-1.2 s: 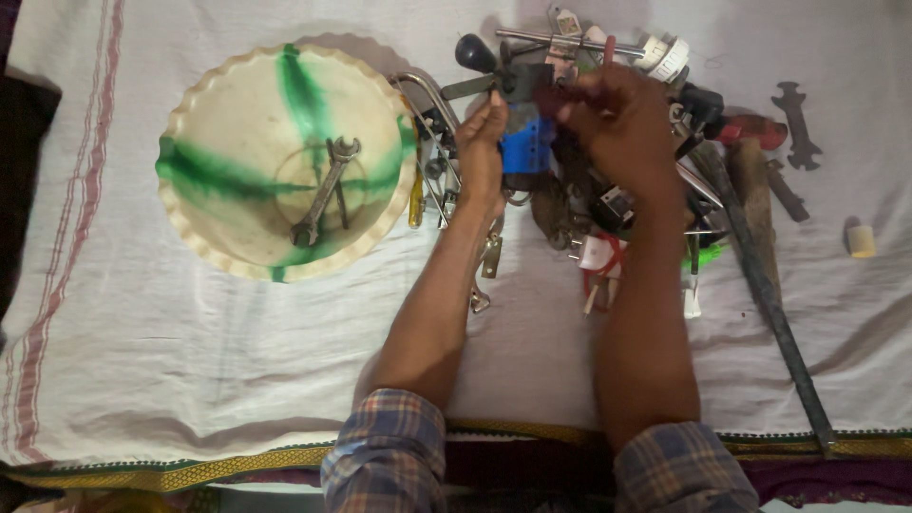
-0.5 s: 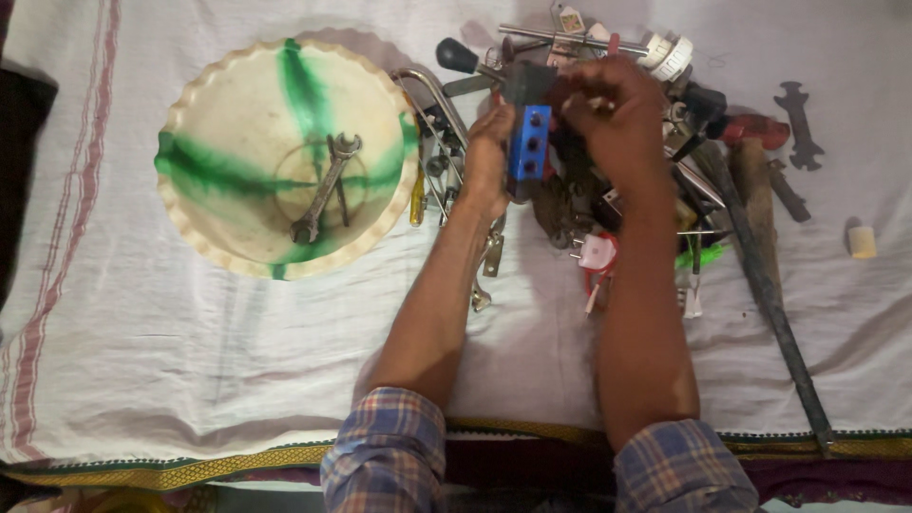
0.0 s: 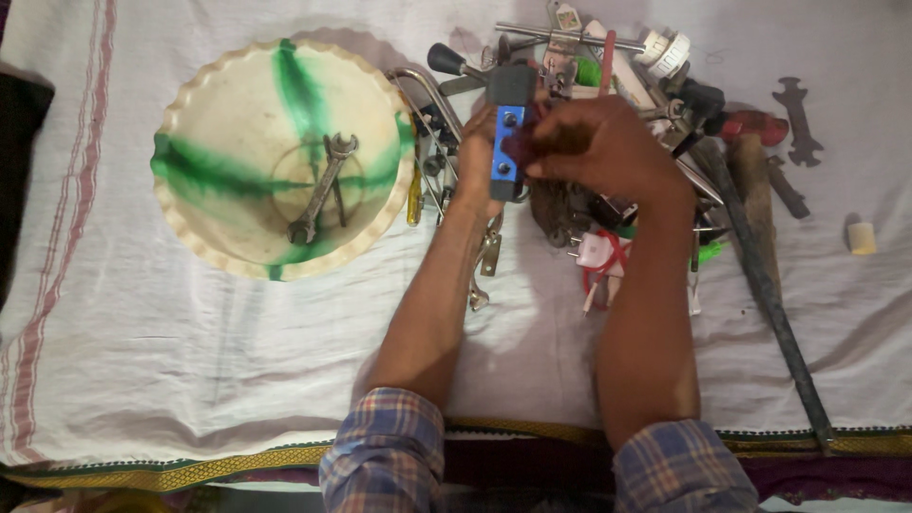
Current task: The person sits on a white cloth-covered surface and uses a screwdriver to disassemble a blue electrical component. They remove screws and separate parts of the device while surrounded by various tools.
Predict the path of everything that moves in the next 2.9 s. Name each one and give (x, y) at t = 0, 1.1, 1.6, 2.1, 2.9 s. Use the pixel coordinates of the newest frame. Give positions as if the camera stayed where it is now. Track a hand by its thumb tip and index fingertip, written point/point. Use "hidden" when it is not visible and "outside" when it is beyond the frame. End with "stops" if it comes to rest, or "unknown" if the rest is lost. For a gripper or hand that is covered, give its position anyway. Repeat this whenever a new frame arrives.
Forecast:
blue valve with black lever knob: (507, 133) (506, 127) (516, 117) (539, 110) (674, 85)
small dark red abrasive piece: (523, 145) (520, 107) (548, 81) hidden hidden
left hand: (505, 112)/(526, 94) (494, 108)/(517, 94) (490, 92)/(495, 74) (517, 96)/(520, 65) (610, 111)/(587, 59)
right hand: (537, 175)/(535, 147) (533, 122)/(543, 106) (550, 91)/(557, 72) (535, 104)/(543, 96) (707, 51)/(700, 42)

